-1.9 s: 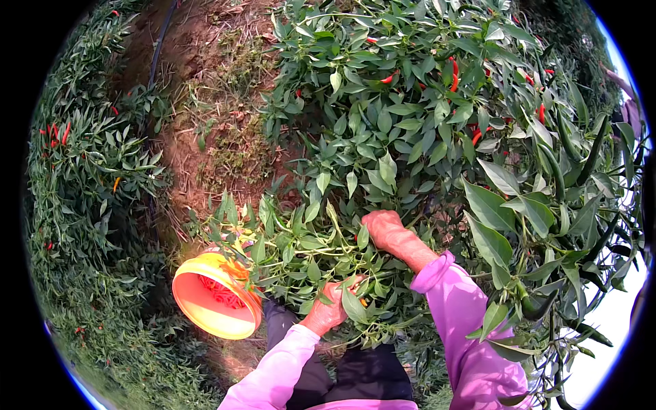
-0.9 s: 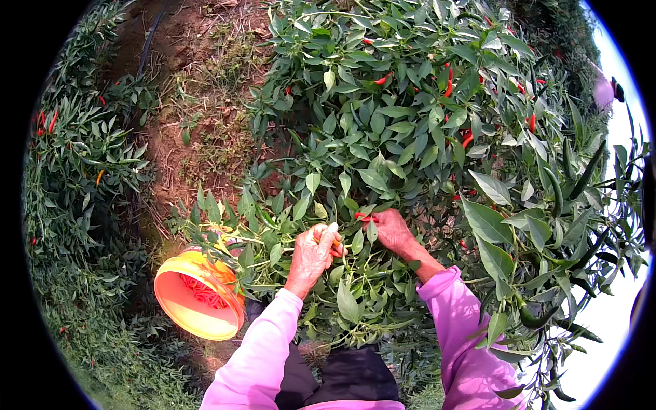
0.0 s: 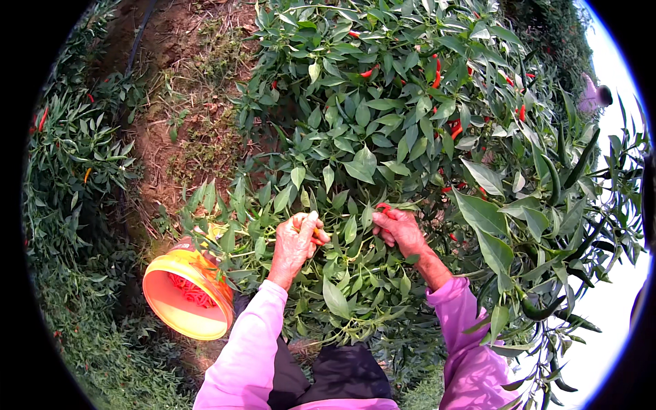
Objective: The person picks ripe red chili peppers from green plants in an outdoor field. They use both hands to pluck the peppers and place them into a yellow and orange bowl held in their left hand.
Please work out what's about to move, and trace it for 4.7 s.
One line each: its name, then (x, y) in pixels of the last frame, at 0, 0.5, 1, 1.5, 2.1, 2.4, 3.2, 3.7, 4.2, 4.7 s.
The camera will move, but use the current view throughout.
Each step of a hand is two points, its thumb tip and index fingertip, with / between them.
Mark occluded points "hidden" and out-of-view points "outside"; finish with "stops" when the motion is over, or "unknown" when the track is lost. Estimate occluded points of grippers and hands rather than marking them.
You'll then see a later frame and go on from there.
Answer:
yellow and orange bucket: (190, 293) (190, 293) (190, 293) (190, 293) (190, 290) (193, 288) (302, 325) stops
orange chili pepper: (319, 239) (312, 235) (293, 229) (215, 301) hidden hidden hidden hidden hidden hidden
handful of red chili peppers: (385, 209) (380, 213) (379, 238) (255, 290) hidden hidden hidden hidden hidden hidden
left hand: (314, 213)/(318, 225) (308, 213)/(315, 217) (286, 208)/(296, 197) (198, 290)/(201, 273) (164, 321)/(166, 315) (162, 309)/(161, 301) (568, 345)/(583, 332) (503, 232)/(507, 215) (365, 211)/(389, 202) (346, 191)/(366, 179)
right hand: (375, 213)/(377, 226) (377, 221)/(373, 219) (365, 246)/(352, 237) (243, 299)/(239, 298) (230, 326)/(224, 304) (336, 298)/(324, 279) (462, 281)/(470, 271) (522, 276)/(518, 272) (480, 239)/(481, 235) (465, 244)/(472, 240)

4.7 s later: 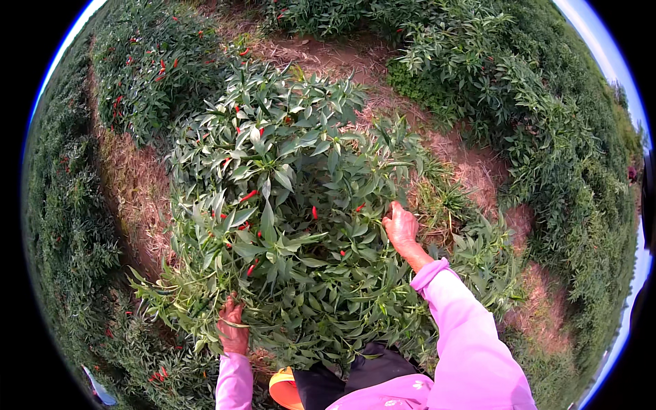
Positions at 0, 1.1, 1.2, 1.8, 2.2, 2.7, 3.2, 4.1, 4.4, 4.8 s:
handful of red chili peppers: (315, 212) (315, 212) (315, 212) (320, 214) (322, 224) (332, 225) (348, 270) (354, 256) (352, 253) (377, 235)
left hand: (238, 316)/(241, 304) (254, 352)/(255, 342) (260, 356)/(259, 347) (325, 223)/(326, 224) (326, 233)/(327, 227) (326, 236)/(329, 229) (341, 256)/(347, 248) (345, 262)/(351, 259) (345, 258)/(350, 254) (346, 234)/(348, 227)
right hand: (386, 219)/(391, 207) (247, 310)/(235, 299) (249, 310)/(238, 300) (292, 301)/(279, 295) (314, 250)/(312, 245) (328, 227)/(330, 231) (352, 267)/(350, 268) (359, 261)/(362, 257) (357, 255)/(358, 254) (372, 237)/(371, 237)

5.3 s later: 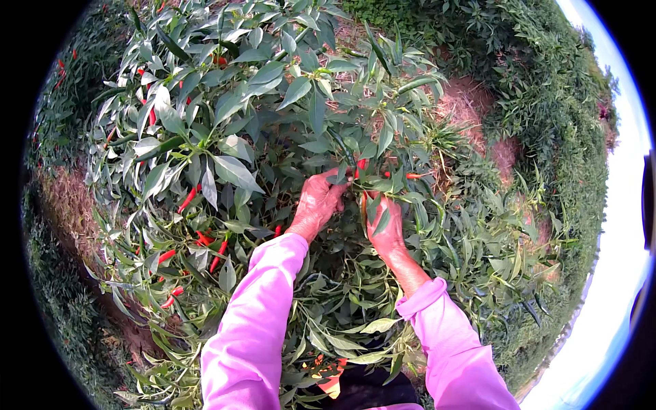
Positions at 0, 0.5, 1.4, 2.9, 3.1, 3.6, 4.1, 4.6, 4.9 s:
handful of red chili peppers: (373, 197) (371, 211) hidden hidden hidden hidden (417, 212) (390, 191) (373, 160)
left hand: (350, 182)/(352, 177) (350, 198)/(348, 194) (340, 188)/(348, 185) (343, 211)/(348, 205) (348, 207)/(352, 203) (366, 237)/(362, 225) (321, 188)/(322, 181) (379, 247)/(379, 237) (371, 267)/(383, 246)
right hand: (366, 201)/(367, 192) (370, 211)/(363, 216) (376, 214)/(382, 197) (403, 199)/(399, 186) (409, 199)/(402, 191) (397, 197)/(391, 190) (429, 196)/(421, 201) (398, 177)/(380, 182) (374, 146)/(367, 152)

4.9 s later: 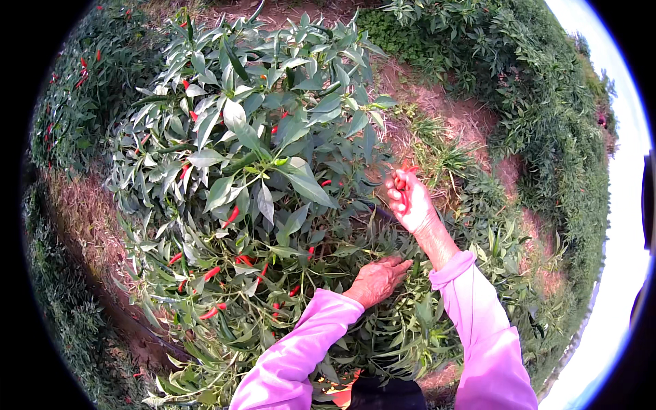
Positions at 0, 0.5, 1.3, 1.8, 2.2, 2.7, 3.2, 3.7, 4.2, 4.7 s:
handful of red chili peppers: (402, 182) (370, 207) (365, 210) (367, 212) (364, 217) (372, 221) (382, 231) (383, 236) (385, 232) (396, 213)
left hand: (397, 280)/(407, 261) (347, 221)/(351, 213) (335, 180)/(334, 186) (350, 203)/(351, 199) (348, 225)/(352, 219) (346, 225)/(355, 216) (364, 223)/(364, 219) (356, 224)/(364, 209) (357, 223)/(360, 217) (382, 203)/(382, 201)
right hand: (403, 170)/(396, 175) (366, 198)/(357, 200) (360, 210)/(355, 209) (363, 212)/(363, 205) (361, 218)/(358, 213) (368, 221)/(368, 218) (376, 227)/(375, 230) (379, 231)/(379, 235) (386, 226)/(381, 232) (401, 206)/(392, 210)

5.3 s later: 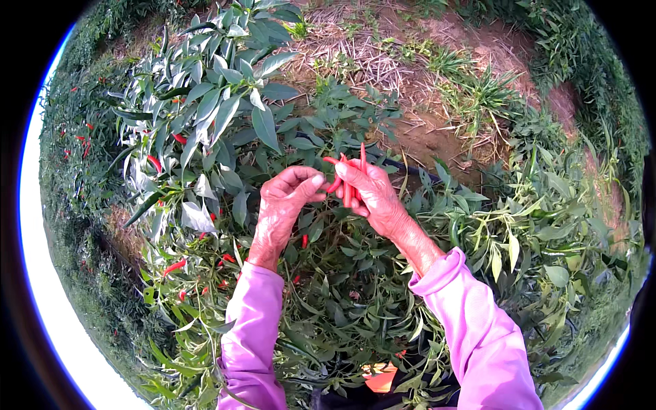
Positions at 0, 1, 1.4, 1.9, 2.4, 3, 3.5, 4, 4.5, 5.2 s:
yellow and orange bucket: (380, 376) (380, 376) (380, 376) (380, 376) (380, 376) (380, 376) (395, 370) (302, 388) stops
handful of red chili peppers: (348, 178) (333, 239) (331, 237) (338, 243) (353, 257) (397, 399) hidden hidden hidden hidden
left hand: (318, 177)/(321, 177) (310, 234)/(312, 232) (316, 256)/(316, 242) (311, 250)/(311, 226) (308, 241)/(308, 221) (297, 235)/(301, 222) (293, 229)/(301, 213) (274, 242)/(279, 228) (275, 243)/(280, 230) (228, 248)/(214, 239)
right hand: (346, 165)/(338, 180) (324, 238)/(324, 236) (320, 237)/(322, 233) (331, 238)/(331, 237) (348, 250)/(345, 247) (405, 396)/(403, 394) (393, 399)/(391, 394) (301, 299)/(300, 287) (303, 273)/(307, 278) (232, 224)/(226, 214)

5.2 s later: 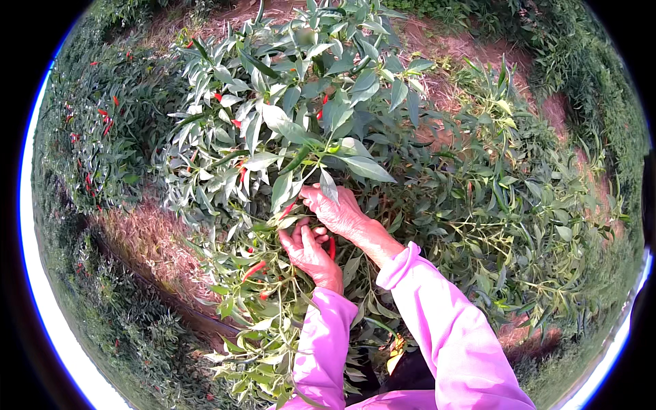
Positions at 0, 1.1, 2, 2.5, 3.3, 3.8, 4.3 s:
handful of red chili peppers: hidden (346, 232) (355, 210) (318, 227) (346, 210) (352, 218) (359, 218)
left hand: (304, 228)/(281, 222) (329, 239)/(327, 224) (341, 238)/(346, 233) (303, 247)/(294, 235) (321, 250)/(315, 237) (335, 240)/(334, 231) (326, 238)/(332, 237)
right hand: (311, 203)/(302, 193) (352, 238)/(343, 227) (354, 207)/(357, 216) (319, 235)/(319, 231) (338, 220)/(342, 221) (342, 215)/(347, 224) (353, 211)/(352, 219)

